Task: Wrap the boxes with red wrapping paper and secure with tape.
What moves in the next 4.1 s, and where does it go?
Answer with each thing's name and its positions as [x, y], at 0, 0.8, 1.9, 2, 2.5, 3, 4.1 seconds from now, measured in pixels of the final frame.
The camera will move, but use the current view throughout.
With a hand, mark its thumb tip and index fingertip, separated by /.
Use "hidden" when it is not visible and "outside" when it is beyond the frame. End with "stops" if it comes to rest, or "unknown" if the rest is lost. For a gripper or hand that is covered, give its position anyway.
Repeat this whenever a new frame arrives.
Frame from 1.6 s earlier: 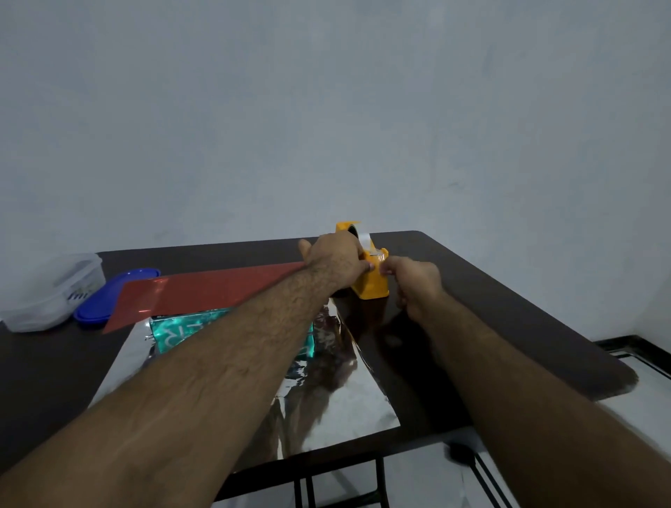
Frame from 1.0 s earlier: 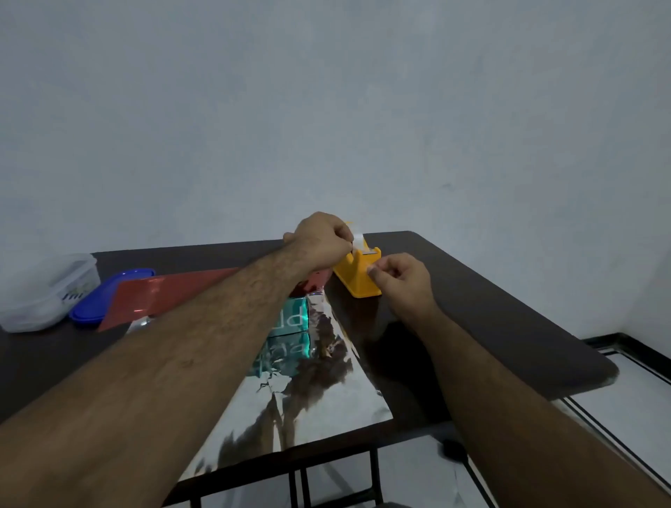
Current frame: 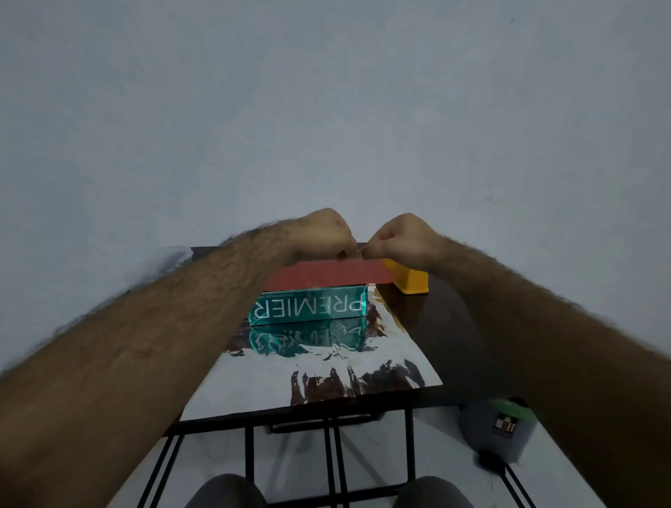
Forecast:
red foil wrapping paper: [315, 351] [318, 350] [319, 354] [319, 355] [316, 355] [317, 352] [330, 347]
piece of clear tape: [360, 250] [351, 276] [354, 284] [352, 283] [346, 285] hidden hidden
left hand: [352, 256]/[346, 259] [342, 278]/[341, 282] [346, 283]/[342, 279] [342, 285]/[334, 278] [342, 288]/[323, 273] [342, 277]/[348, 273] [419, 261]/[399, 254]
right hand: [362, 252]/[372, 258] [368, 290]/[366, 275] [367, 289]/[365, 279] [367, 289]/[364, 278] [368, 289]/[364, 281] [383, 279]/[385, 271] [430, 255]/[433, 254]

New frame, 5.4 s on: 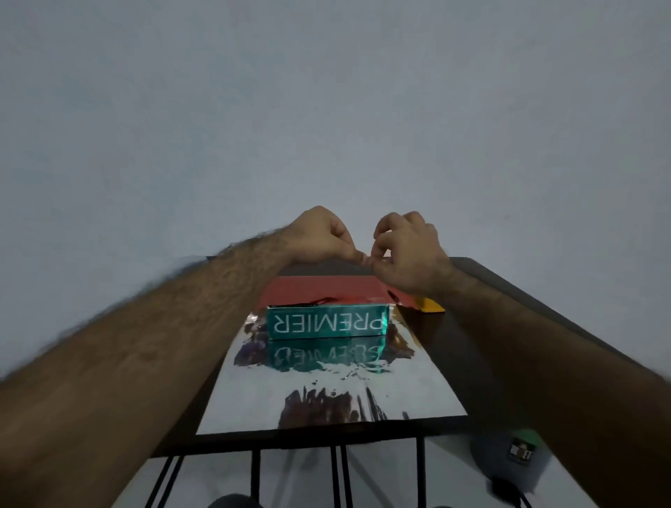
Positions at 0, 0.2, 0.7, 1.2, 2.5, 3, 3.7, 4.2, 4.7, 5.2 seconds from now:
teal Premier box: [328, 319] [328, 319] [328, 319] [328, 319] [321, 317] [311, 322] stops
piece of clear tape: [368, 261] [337, 262] [297, 268] [286, 268] [303, 266] [283, 247] [293, 257] [297, 292] [293, 298] [288, 302]
left hand: [366, 260]/[352, 257] [327, 265]/[323, 264] [282, 270]/[284, 275] [272, 272]/[270, 274] [292, 320]/[295, 257] [282, 267]/[275, 247] [279, 267]/[279, 257] [291, 293]/[287, 296] [283, 300]/[282, 303] [274, 306]/[277, 299]
right hand: [372, 257]/[374, 259] [346, 261]/[347, 264] [301, 259]/[307, 266] [318, 283]/[315, 290] [303, 364]/[313, 357] [309, 315]/[313, 297] [319, 315]/[312, 299] [321, 311]/[320, 297] [319, 309]/[302, 280] [314, 311]/[295, 293]

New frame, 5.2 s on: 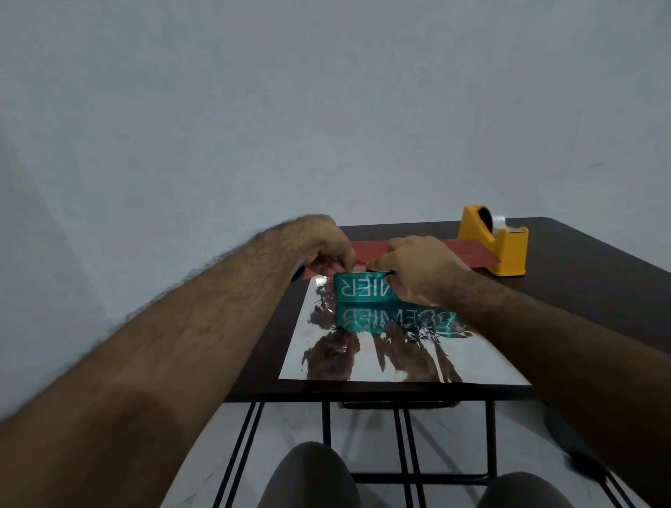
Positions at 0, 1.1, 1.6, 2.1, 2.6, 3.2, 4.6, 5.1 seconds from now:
teal Premier box: [380, 287] [385, 284] [398, 320] hidden hidden hidden hidden hidden
red foil wrapping paper: [393, 333] [394, 329] [407, 284] [375, 285] [393, 296] [387, 298] [387, 282] [388, 297]
left hand: [343, 270]/[345, 264] [350, 262]/[350, 244] [364, 233]/[354, 246] [372, 262]/[361, 261] [386, 317]/[366, 269] [365, 222]/[351, 232] [327, 241]/[329, 235] [308, 265]/[327, 261]
right hand: [384, 273]/[363, 257] [388, 277]/[383, 252] [438, 255]/[416, 248] [419, 252]/[412, 254] [413, 260]/[423, 262] [427, 240]/[417, 246] [440, 237]/[442, 225] [463, 269]/[458, 264]

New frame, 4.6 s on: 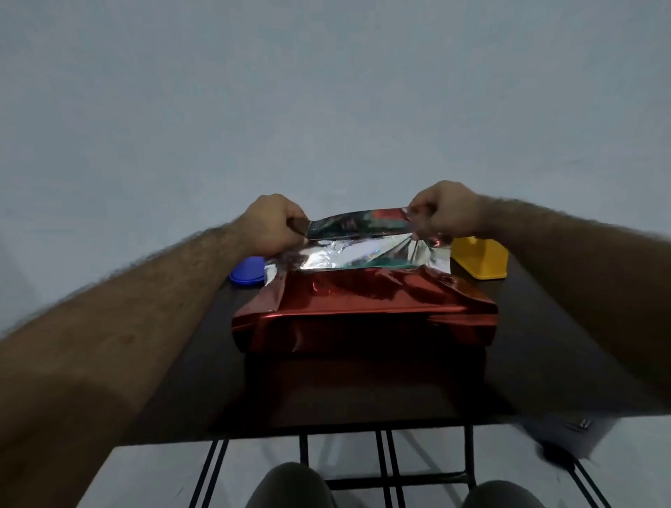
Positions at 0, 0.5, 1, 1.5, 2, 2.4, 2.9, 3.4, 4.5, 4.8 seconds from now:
red foil wrapping paper: [365, 291] [366, 312] [358, 322] [361, 316] [360, 309] [364, 307] [365, 306] [365, 296] [352, 289] [349, 291]
piece of clear tape: hidden hidden hidden hidden hidden hidden hidden hidden [498, 221] [500, 236]
left hand: [298, 245]/[301, 238] [276, 274]/[298, 269] [273, 293]/[300, 282] [359, 332]/[351, 285] [355, 320]/[338, 311] [366, 312]/[353, 276] [366, 311]/[358, 288] [365, 297]/[357, 280] stops
right hand: [421, 240]/[423, 227] [446, 278]/[441, 273] [400, 347]/[384, 270] [384, 337]/[379, 287] [383, 316]/[381, 287] [384, 312]/[383, 289] [388, 307]/[384, 288] [448, 226]/[455, 242] [517, 228]/[513, 221] [508, 243]/[512, 245]

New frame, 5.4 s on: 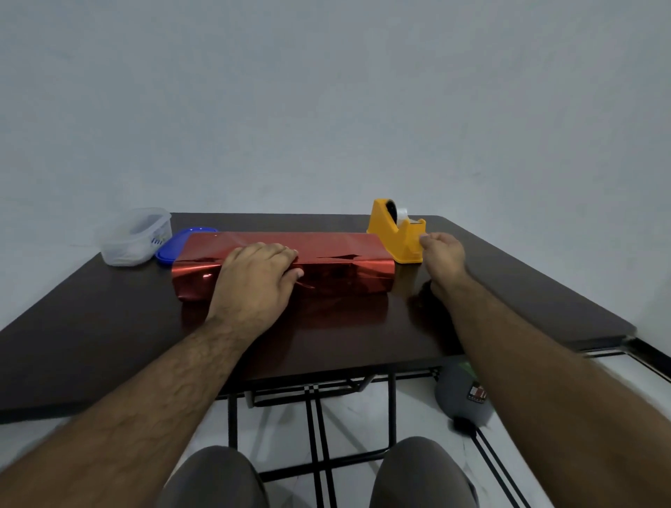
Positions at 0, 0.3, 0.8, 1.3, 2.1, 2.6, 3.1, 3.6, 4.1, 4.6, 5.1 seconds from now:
red foil wrapping paper: [285, 264] [286, 263] [275, 263] [271, 263] [271, 266] [272, 269] [274, 273] [271, 272] [273, 271] [278, 265] [283, 265]
piece of clear tape: [421, 234] [381, 207] [294, 237] [288, 252] [288, 262] [288, 263] [289, 266] [283, 261] [289, 268] stops
left hand: [296, 269]/[289, 252] [299, 269]/[293, 251] [287, 269]/[273, 218] [283, 265]/[271, 237] [284, 268]/[273, 241] [276, 275]/[269, 243] [279, 276]/[268, 245] [276, 276]/[267, 248] [278, 275]/[273, 236] [280, 272]/[285, 250] [286, 263]/[281, 251]
right hand: [422, 237]/[419, 240] [383, 209]/[386, 208] [294, 238]/[328, 217] [291, 245]/[330, 245] [286, 257]/[321, 265] [292, 250]/[318, 262] [290, 268]/[317, 272] [283, 259]/[290, 260] [291, 275]/[308, 252] [291, 265]/[295, 257] [296, 271]/[297, 258]

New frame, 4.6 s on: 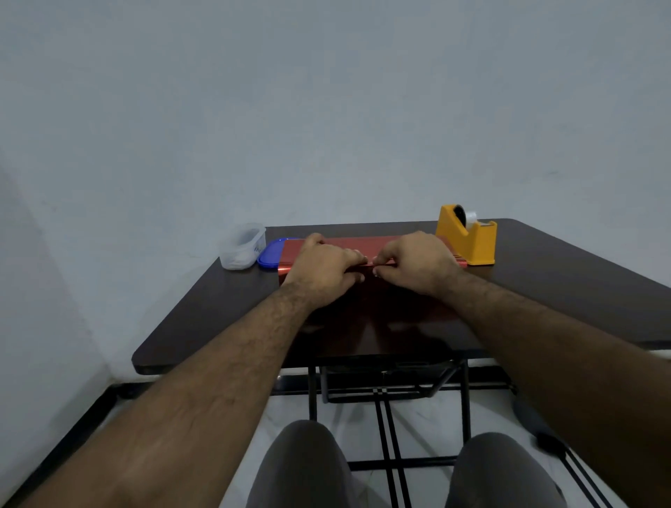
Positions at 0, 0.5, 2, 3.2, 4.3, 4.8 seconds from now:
red foil wrapping paper: [372, 262] [375, 262] [409, 241] stops
piece of clear tape: hidden hidden [484, 213] [492, 255] [452, 218] [410, 215]
left hand: [362, 272]/[365, 254] [367, 264]/[361, 255] [450, 219]/[444, 217] [483, 236]/[466, 229] [443, 219]/[446, 218] [395, 220]/[398, 225]
right hand: [373, 265]/[374, 260] [376, 271]/[377, 260] [493, 210]/[505, 215] [489, 252]/[492, 253] [453, 219]/[453, 223] [445, 236]/[434, 217]

